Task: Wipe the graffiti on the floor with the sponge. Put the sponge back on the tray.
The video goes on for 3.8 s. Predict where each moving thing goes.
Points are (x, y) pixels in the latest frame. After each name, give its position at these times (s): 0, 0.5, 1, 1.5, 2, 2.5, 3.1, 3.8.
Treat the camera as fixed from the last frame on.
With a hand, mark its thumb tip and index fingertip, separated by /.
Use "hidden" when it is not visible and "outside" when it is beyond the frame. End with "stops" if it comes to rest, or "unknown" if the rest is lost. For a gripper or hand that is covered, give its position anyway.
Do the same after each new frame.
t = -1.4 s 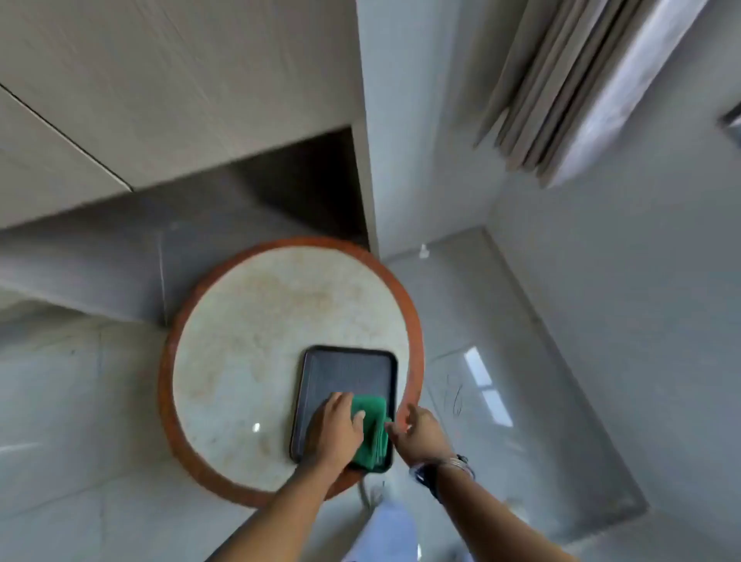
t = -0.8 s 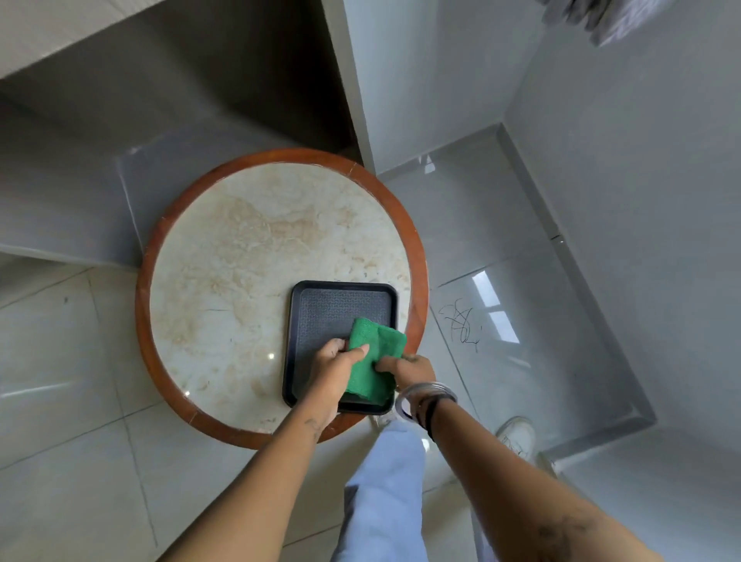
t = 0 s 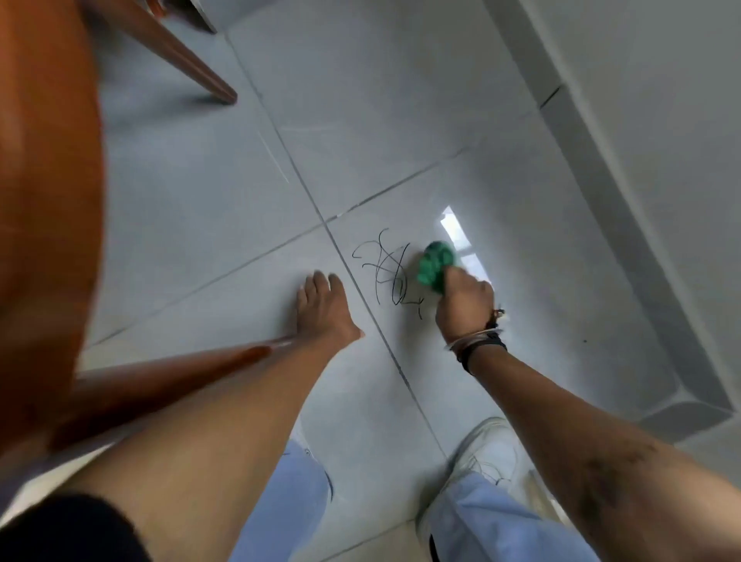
green sponge cloth: (435, 265) (414, 296) (405, 323) (403, 314) (383, 281) (365, 235) (446, 256) (82, 275)
left hand: (361, 332)/(326, 273) (363, 342)/(330, 261) (362, 340)/(330, 261) (362, 339)/(329, 261) (365, 336)/(327, 259) (365, 337)/(328, 260) (355, 327)/(334, 267) outside/(96, 296)
right hand: (452, 303)/(446, 284) (393, 356)/(405, 309) (407, 373)/(400, 325) (413, 359)/(398, 316) (383, 326)/(381, 283) (369, 284)/(370, 243) (436, 310)/(443, 290) unknown

